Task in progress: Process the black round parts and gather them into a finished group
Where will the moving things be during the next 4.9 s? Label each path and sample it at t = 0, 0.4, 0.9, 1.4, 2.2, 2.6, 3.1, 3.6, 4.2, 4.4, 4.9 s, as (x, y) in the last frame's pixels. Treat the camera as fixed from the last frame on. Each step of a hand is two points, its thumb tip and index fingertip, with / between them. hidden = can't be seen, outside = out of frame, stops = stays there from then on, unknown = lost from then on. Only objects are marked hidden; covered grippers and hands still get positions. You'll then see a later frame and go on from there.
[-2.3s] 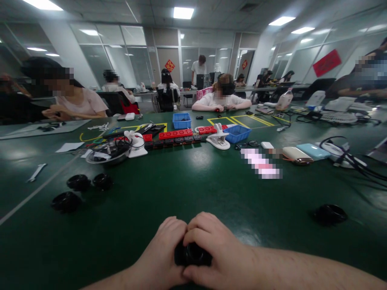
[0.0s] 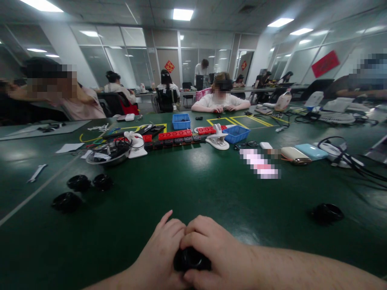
black round threaded part: (183, 260) (177, 259) (183, 257) (175, 256) (180, 256) (176, 252) (184, 261) (176, 255) (183, 252) (182, 244) (172, 214)
black round ring: (195, 259) (197, 268) (195, 254) (196, 269) (195, 258) (197, 266) (196, 256) (196, 261) (197, 249) (198, 239) (203, 199)
left hand: (193, 273)/(192, 252) (183, 270)/(191, 257) (196, 271)/(190, 248) (188, 274)/(185, 260) (193, 274)/(192, 251) (193, 277)/(195, 245) (198, 283)/(198, 242) (191, 272)/(192, 255) (191, 263)/(194, 239) (186, 251)/(193, 233) (177, 219)/(175, 204)
right hand: (186, 284)/(182, 254) (199, 282)/(184, 279) (182, 287)/(181, 248) (196, 281)/(181, 278) (186, 274)/(179, 256) (200, 278)/(182, 278) (185, 281)/(178, 248) (195, 274)/(180, 268) (188, 271)/(179, 239) (195, 250)/(182, 228) (198, 206)/(202, 198)

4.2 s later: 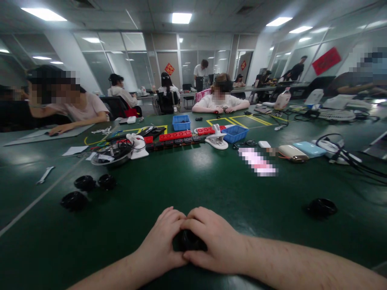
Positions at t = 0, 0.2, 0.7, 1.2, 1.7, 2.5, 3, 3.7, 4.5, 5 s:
black round threaded part: (181, 241) (181, 233) (173, 209) (171, 204) (174, 208) (122, 203) (101, 204) (96, 205) (90, 205) (90, 205)
black round ring: (195, 240) (195, 231) (201, 195) (200, 197) (201, 202) (200, 209) (199, 209) (198, 208) (198, 204) (179, 195)
left hand: (190, 255)/(193, 233) (185, 244)/(192, 227) (177, 215)/(175, 201) (174, 211)/(174, 190) (175, 221)/(179, 206) (122, 208)/(123, 199) (105, 208)/(107, 198) (115, 221)/(129, 207) (198, 211)/(190, 183) (183, 203)/(185, 187)
right hand: (186, 260)/(179, 232) (192, 241)/(180, 221) (196, 201)/(200, 194) (199, 204)/(198, 199) (194, 204)/(193, 195) (193, 210)/(191, 199) (193, 211)/(191, 200) (198, 217)/(190, 201) (200, 205)/(193, 183) (199, 197)/(195, 187)

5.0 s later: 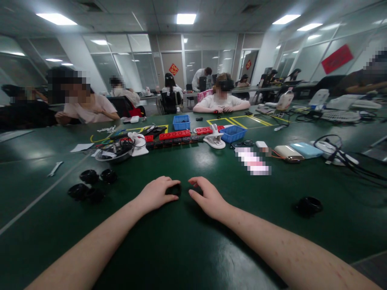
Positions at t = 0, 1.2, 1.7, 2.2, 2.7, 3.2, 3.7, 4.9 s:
black round ring: (174, 190) (110, 189) (78, 181) (85, 187) (89, 191) (97, 186) stops
black round part with ring: (308, 205) (308, 205) (308, 205) (308, 205) (308, 205) (308, 205) (308, 205) (271, 199)
left hand: (177, 197)/(180, 183) (109, 199)/(112, 186) (82, 183)/(76, 171) (90, 190)/(89, 179) (98, 194)/(94, 185) (104, 186)/(96, 180) (108, 184)/(94, 171) (178, 241)/(180, 205)
right hand: (191, 191)/(188, 182) (185, 194)/(186, 191) (188, 196)/(185, 197) (187, 197)/(184, 200) (186, 199)/(184, 202) (183, 202)/(184, 200) (184, 201)/(185, 202) (265, 195)/(261, 188)

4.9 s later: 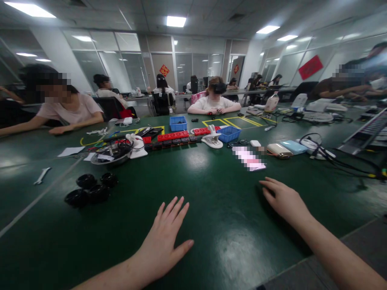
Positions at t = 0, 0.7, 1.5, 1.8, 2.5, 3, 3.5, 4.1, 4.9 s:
black round part with ring: (270, 192) (236, 203) (184, 219) (183, 221) (183, 221) (188, 226) (190, 224) (189, 220) (188, 215)
left hand: (191, 238)/(190, 203) (185, 225)/(179, 196) (188, 224)/(190, 200) (187, 229)/(195, 208) (187, 228)/(191, 224) (189, 231)/(192, 224) (190, 232)/(193, 223) (188, 227)/(193, 218) (183, 225)/(189, 217)

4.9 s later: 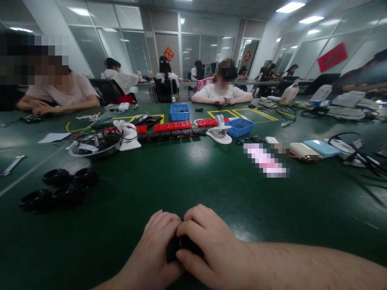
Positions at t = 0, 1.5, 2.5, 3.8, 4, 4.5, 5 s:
black round part with ring: (183, 247) (184, 265) (180, 263) (168, 260) (167, 262) (178, 259) (183, 272)
left hand: (176, 254)/(185, 243) (185, 270)/(194, 236) (181, 262)/(187, 244) (182, 285)/(198, 261) outside/(201, 242) (178, 261)/(187, 243) (182, 283)/(195, 231)
right hand: (181, 254)/(179, 241) outside/(172, 254) (179, 272)/(170, 263) outside outside/(166, 288) (181, 275)/(170, 264) outside/(167, 266)

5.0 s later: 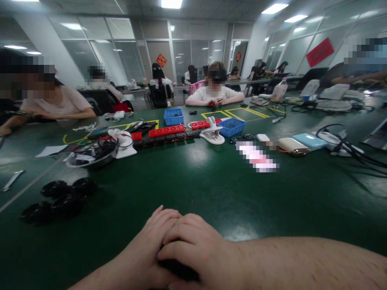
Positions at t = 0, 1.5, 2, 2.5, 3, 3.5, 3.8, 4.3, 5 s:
black round part with ring: (177, 267) (163, 256) (176, 268) (162, 262) (174, 269) (162, 261) (161, 266) (164, 258) (177, 267)
left hand: (177, 280)/(189, 229) (175, 270)/(187, 249) (182, 281)/(188, 230) (179, 277)/(196, 250) (181, 275)/(185, 243) (170, 271)/(194, 243) (177, 280)/(191, 232) (174, 270)/(189, 245) (180, 267)/(182, 246)
right hand: (166, 289)/(159, 262) (171, 277)/(161, 274) outside/(159, 259) (169, 283)/(161, 278) (164, 289)/(161, 264) (170, 285)/(162, 282) (170, 286)/(159, 282) (170, 276)/(161, 269) outside/(161, 256)

